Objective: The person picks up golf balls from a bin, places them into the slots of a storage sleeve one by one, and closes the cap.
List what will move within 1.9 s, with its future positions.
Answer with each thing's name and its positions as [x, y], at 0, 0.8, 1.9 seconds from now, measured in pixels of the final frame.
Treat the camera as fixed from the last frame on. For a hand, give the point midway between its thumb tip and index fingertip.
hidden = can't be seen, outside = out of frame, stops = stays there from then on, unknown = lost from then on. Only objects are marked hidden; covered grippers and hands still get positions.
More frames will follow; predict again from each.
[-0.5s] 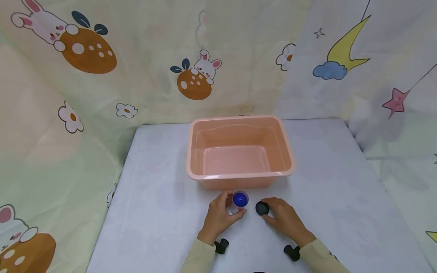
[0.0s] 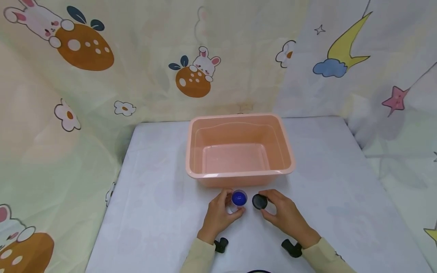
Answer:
round black cap: [259, 202] [254, 194] [236, 199]
right hand: [262, 204] [255, 196] [235, 205]

